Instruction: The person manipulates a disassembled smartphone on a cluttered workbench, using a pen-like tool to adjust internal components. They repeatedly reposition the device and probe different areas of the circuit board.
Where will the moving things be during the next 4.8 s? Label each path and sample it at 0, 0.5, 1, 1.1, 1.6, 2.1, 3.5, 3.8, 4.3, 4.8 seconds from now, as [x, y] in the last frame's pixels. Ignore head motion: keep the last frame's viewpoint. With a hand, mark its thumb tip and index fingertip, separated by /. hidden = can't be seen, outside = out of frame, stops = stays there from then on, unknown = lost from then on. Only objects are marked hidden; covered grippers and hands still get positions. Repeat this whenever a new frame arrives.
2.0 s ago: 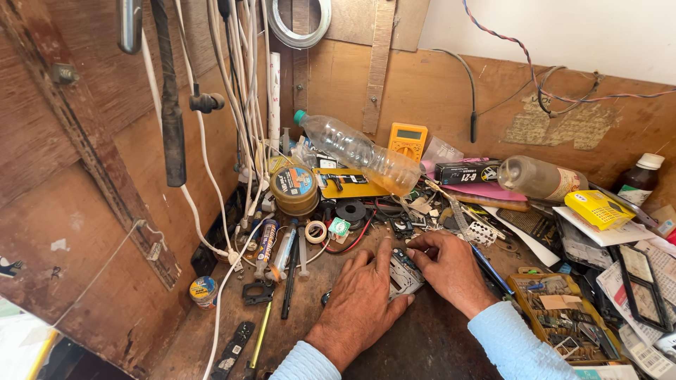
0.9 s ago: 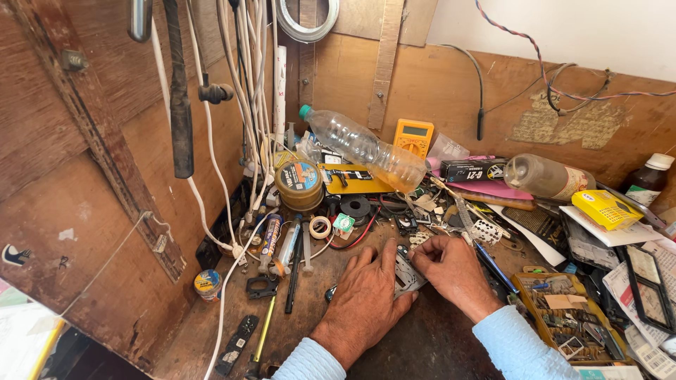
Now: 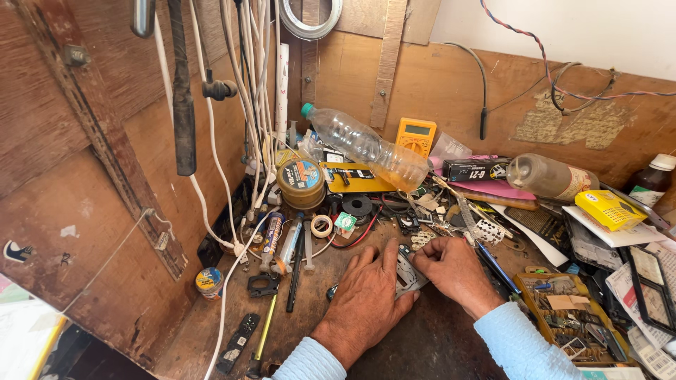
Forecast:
left hand: [411, 299]/[389, 242] [412, 299]/[390, 243] [412, 299]/[384, 229] [412, 299]/[386, 230] [412, 298]/[384, 234] [411, 298]/[385, 236] [415, 286]/[382, 211] [416, 263]/[385, 215] [395, 231]/[401, 235] [396, 236]/[398, 234]
right hand: [414, 259]/[421, 259] [416, 260]/[421, 260] [415, 260]/[422, 262] [415, 260]/[420, 261] [415, 260]/[419, 263] [417, 262]/[421, 261] [421, 253]/[422, 251] [425, 253]/[424, 246] [423, 256]/[422, 249] [425, 251]/[425, 242]

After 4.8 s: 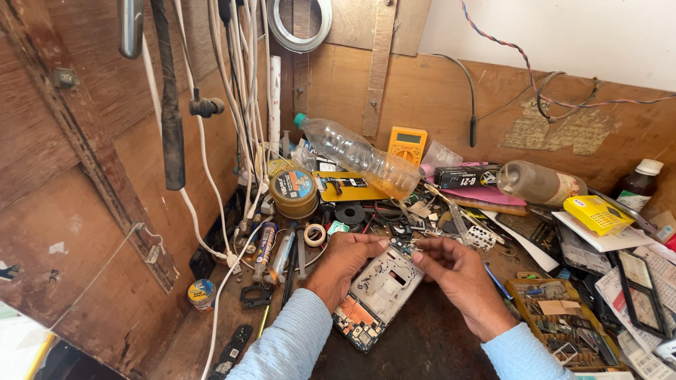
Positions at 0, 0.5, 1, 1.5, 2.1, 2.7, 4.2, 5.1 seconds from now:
disassembled smartphone: [379, 294] [378, 298] [386, 306] [402, 287] [397, 290] [398, 284] [401, 288] [404, 282]
left hand: [388, 244]/[390, 242] [385, 246]/[386, 246] [421, 288]/[395, 253] [422, 302]/[390, 240] [425, 307]/[390, 234] [416, 303]/[392, 241] [402, 289]/[399, 265] [406, 264]/[403, 248]
right hand: [416, 259]/[416, 250] [420, 250]/[418, 244] [502, 248]/[500, 249] [489, 278]/[495, 276] [490, 286]/[505, 285] [508, 279]/[521, 278] [452, 259]/[449, 254] [452, 261]/[445, 269]

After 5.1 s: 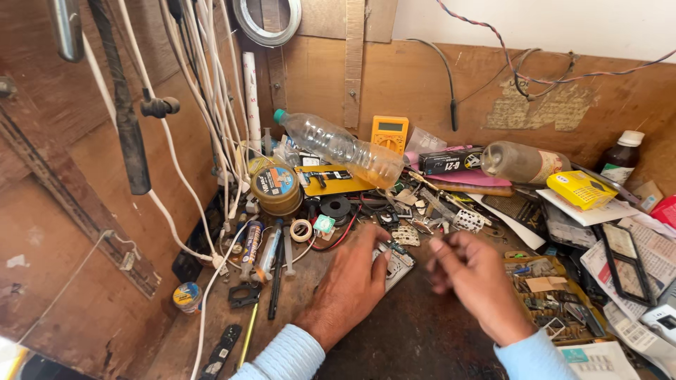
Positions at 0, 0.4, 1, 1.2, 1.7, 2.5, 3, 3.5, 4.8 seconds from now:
disassembled smartphone: [387, 270] [376, 282] [376, 282] [376, 282] [382, 274] [376, 271] [363, 272] stops
black pen-like tweezers: [449, 251] [429, 257] [476, 258] [468, 255] [448, 242] [420, 223] [410, 225] [406, 227] [402, 229]
left hand: [386, 253]/[383, 236] [383, 229]/[387, 229] [368, 218]/[375, 225] [380, 236]/[378, 234] [386, 262]/[380, 235] [383, 259]/[383, 251] [399, 285]/[386, 256] [400, 288]/[385, 261] [401, 292]/[388, 260]
right hand: [434, 246]/[429, 254] [432, 264]/[434, 264] [449, 254]/[445, 250] [442, 250]/[439, 249] [426, 238]/[422, 239] [403, 240]/[409, 246] [399, 237]/[405, 247] [397, 239]/[402, 246] [395, 240]/[408, 247]

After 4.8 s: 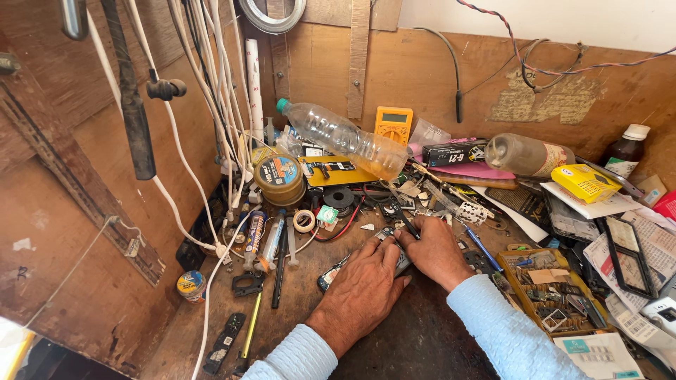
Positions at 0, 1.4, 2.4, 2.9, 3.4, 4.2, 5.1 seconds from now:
black pen-like tweezers: [406, 221] [412, 220] [418, 222] [456, 203] [457, 224] [451, 228] [438, 240]
right hand: [398, 231]/[411, 238] [405, 239]/[410, 240] [405, 237]/[409, 239] [453, 199]/[436, 213] [442, 216]/[439, 217] [427, 234]/[424, 227] [413, 243]/[412, 237]

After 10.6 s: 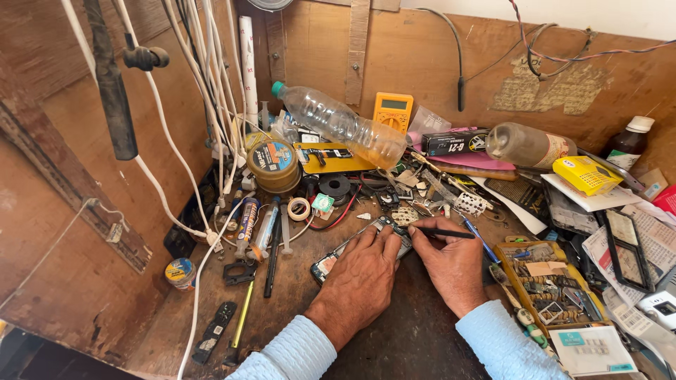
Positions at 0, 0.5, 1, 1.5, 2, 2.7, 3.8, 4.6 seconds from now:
disassembled smartphone: [361, 251] [361, 252] [361, 252] [363, 254] [373, 253] [374, 257] [375, 246] [355, 199]
black pen-like tweezers: [437, 232] [436, 232] [436, 232] [450, 226] [471, 210] [465, 227] hidden hidden
left hand: [394, 263]/[393, 240] [395, 262]/[393, 235] [394, 262]/[392, 236] [395, 264]/[391, 237] [387, 269]/[375, 237] [390, 276]/[367, 218] [388, 277]/[388, 208] [369, 207]/[362, 190]
right hand: [412, 232]/[411, 225] [412, 233]/[411, 226] [412, 234]/[411, 227] [425, 223]/[425, 218] [462, 212]/[465, 210] [465, 247]/[482, 247] [432, 223]/[423, 227] [414, 209]/[405, 212]

